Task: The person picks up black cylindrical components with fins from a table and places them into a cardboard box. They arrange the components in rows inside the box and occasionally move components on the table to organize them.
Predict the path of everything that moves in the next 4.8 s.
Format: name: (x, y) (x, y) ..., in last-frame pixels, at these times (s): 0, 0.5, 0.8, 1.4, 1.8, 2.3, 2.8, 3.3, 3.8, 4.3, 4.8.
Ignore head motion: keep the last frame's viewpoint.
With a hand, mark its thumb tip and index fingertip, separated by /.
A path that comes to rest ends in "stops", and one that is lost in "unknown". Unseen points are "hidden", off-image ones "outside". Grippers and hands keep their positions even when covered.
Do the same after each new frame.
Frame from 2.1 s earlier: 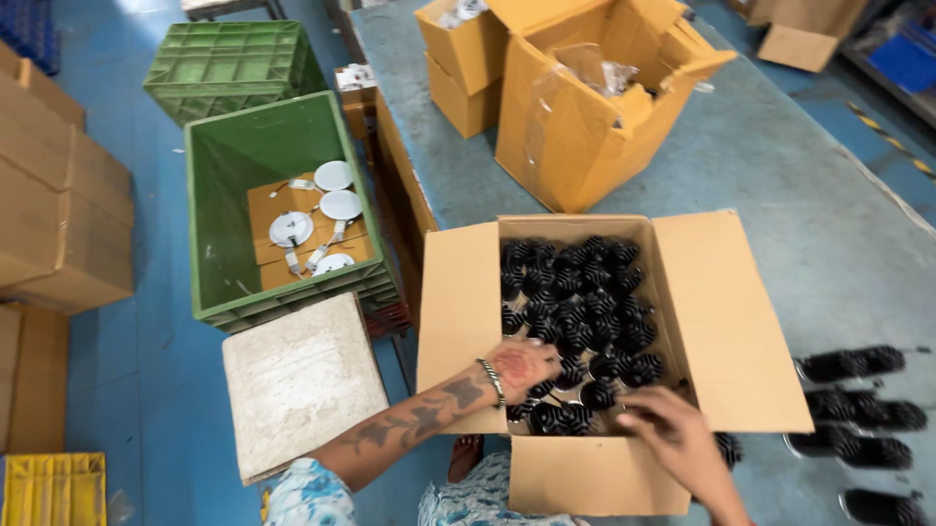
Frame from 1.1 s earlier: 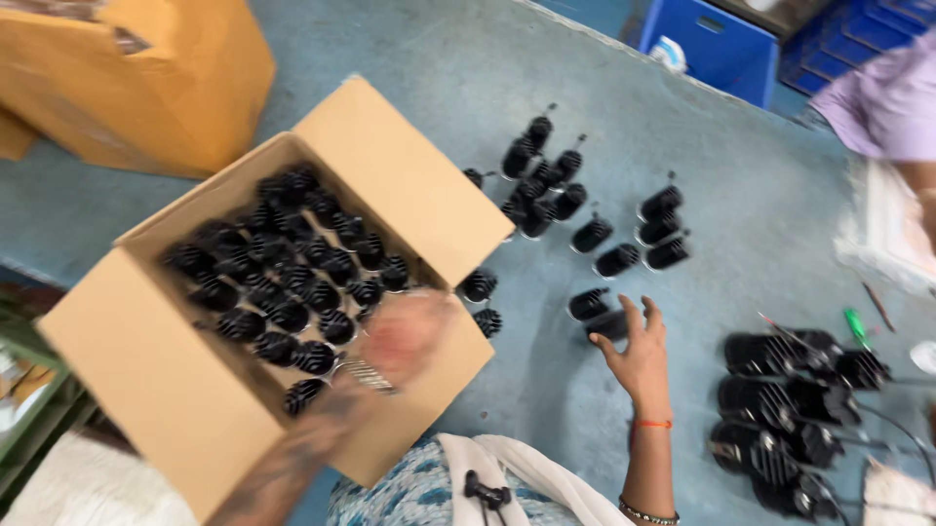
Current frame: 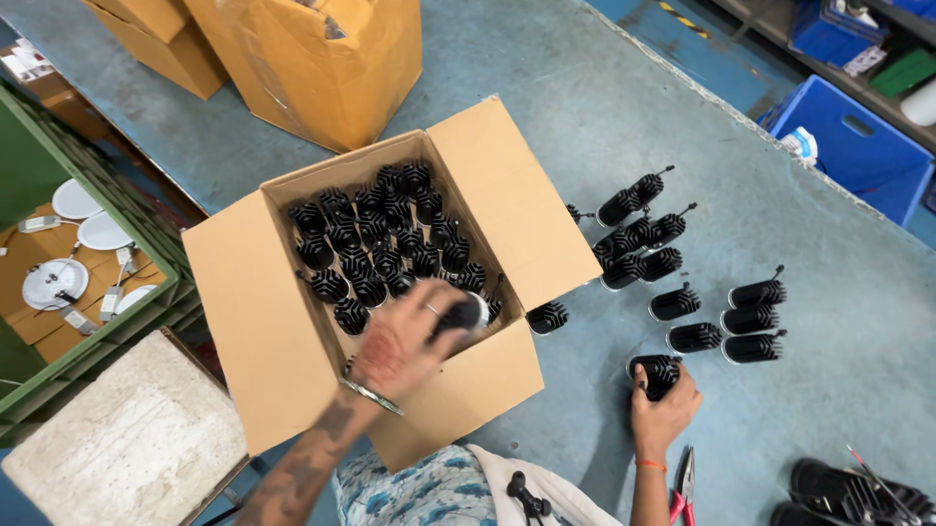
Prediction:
black finned cylinder: (461, 314) (466, 329) (471, 333) (471, 340) (466, 332) (465, 337) (453, 321) stops
black finned cylinder: (660, 381) (656, 378) (654, 379) (662, 389) (663, 392) (664, 393) (641, 354) (642, 398) (700, 358) (682, 342) (666, 350)
black finned cylinder: (646, 367) (646, 367) (646, 367) (646, 367) (646, 367) (646, 367) (646, 367) (646, 367) (654, 317) (671, 310) (666, 288)
black finned cylinder: (674, 304) (674, 304) (674, 304) (674, 304) (674, 304) (674, 304) (674, 304) (674, 304) (674, 304) (674, 304) (683, 284)
black finned cylinder: (693, 338) (693, 338) (693, 338) (693, 338) (693, 338) (693, 338) (693, 338) (693, 338) (693, 338) (693, 338) (689, 313)
left hand: (465, 338)/(466, 303) (459, 336)/(473, 314) (463, 332)/(486, 317) (455, 342)/(475, 326) (448, 338)/(477, 324) (447, 335)/(476, 325) (444, 346)/(459, 323) (579, 384)/(589, 356) (659, 337)/(655, 304) (682, 321)/(673, 298) (689, 304)/(668, 271)
right hand: (637, 369)/(676, 361) (630, 368)/(679, 355) (630, 368)/(673, 352) (633, 371)/(699, 370) (627, 376)/(699, 370) (629, 372)/(692, 375) (625, 340)/(666, 344) (645, 432)/(657, 380) (705, 360)/(742, 343) (696, 343)/(714, 324) (693, 322)/(705, 312)

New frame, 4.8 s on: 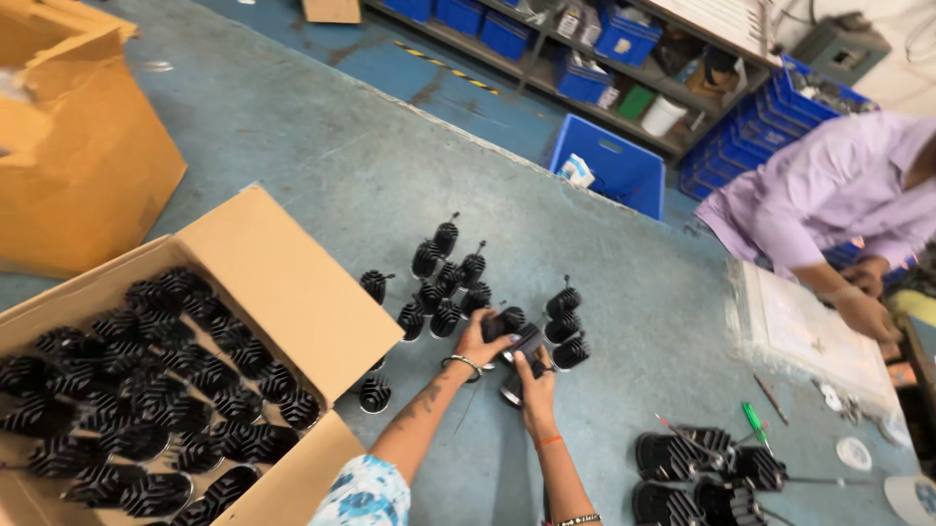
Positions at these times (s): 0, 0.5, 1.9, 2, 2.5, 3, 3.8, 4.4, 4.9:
black finned cylinder: (519, 384) (523, 405) (223, 343) stops
black finned cylinder: (493, 329) (482, 346) (148, 272) stops
black finned cylinder: (510, 319) (508, 338) (185, 290) stops
black finned cylinder: (524, 345) (513, 372) (200, 315) stops
black finned cylinder: (475, 300) (475, 300) (475, 300) (475, 300) (475, 300) (475, 300) (484, 309) (476, 318) (464, 357)
black finned cylinder: (445, 319) (445, 319) (445, 319) (445, 319) (445, 319) (445, 319) (445, 319) (455, 326) (435, 369)
black finned cylinder: (411, 321) (411, 321) hidden hidden hidden hidden (430, 325) (428, 326) (404, 348)
black finned cylinder: (431, 294) (431, 294) (431, 294) (431, 294) (431, 294) (431, 294) (446, 295) (448, 303) (441, 333)
left hand: (517, 338)/(494, 310) (504, 356)/(487, 331) (151, 271)/(154, 239) (142, 276)/(155, 242) (152, 282)/(162, 239) (175, 244)/(172, 209) (443, 325)/(433, 245) (439, 338)/(455, 290) (389, 363)/(445, 307)
right hand: (521, 356)/(534, 341) (520, 381)/(516, 371) (180, 392)/(184, 358) (182, 395)/(178, 372) (309, 379)/(307, 367) (479, 405)/(484, 393) (469, 333)/(492, 281) (442, 336)/(489, 291) (400, 391)/(462, 326)

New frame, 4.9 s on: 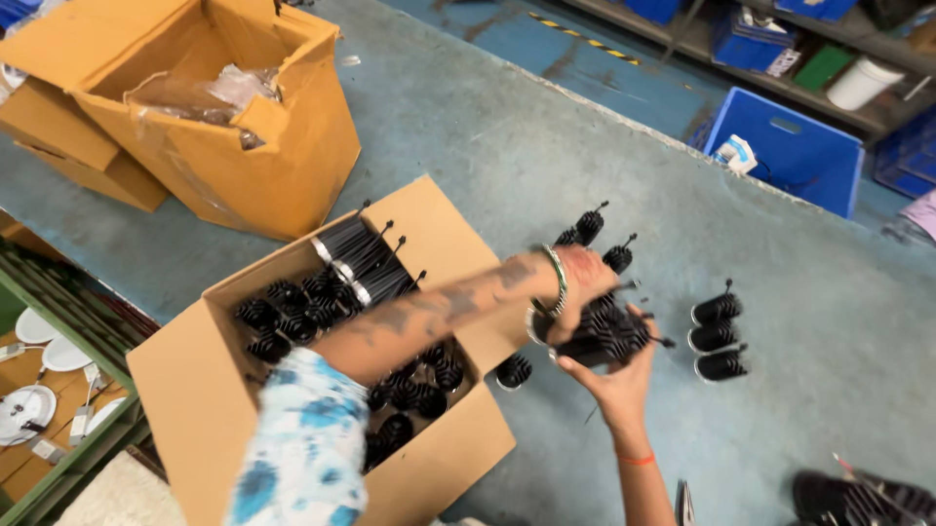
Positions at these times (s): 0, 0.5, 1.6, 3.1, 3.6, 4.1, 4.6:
black finned cylinder: (622, 343) (422, 370) (422, 373) (441, 365) stops
black finned cylinder: (586, 351) (420, 359) (418, 351) (422, 343) stops
black finned cylinder: (556, 327) (390, 343) (304, 303) (328, 366) (321, 303) (302, 328) (332, 322)
black finned cylinder: (600, 317) (407, 327) (316, 283) stops
left hand: (549, 338)/(603, 293) (393, 341)/(420, 322) (305, 305)/(314, 261) (353, 391)/(344, 340) (340, 300)/(296, 294) (299, 354)/(277, 330) (315, 322)/(283, 285)
right hand: (560, 365)/(623, 312) (412, 369)/(420, 351) (383, 380)/(395, 341) (340, 413)/(294, 408) (441, 380)/(440, 348) (554, 390)/(558, 370) (505, 382)/(549, 319)

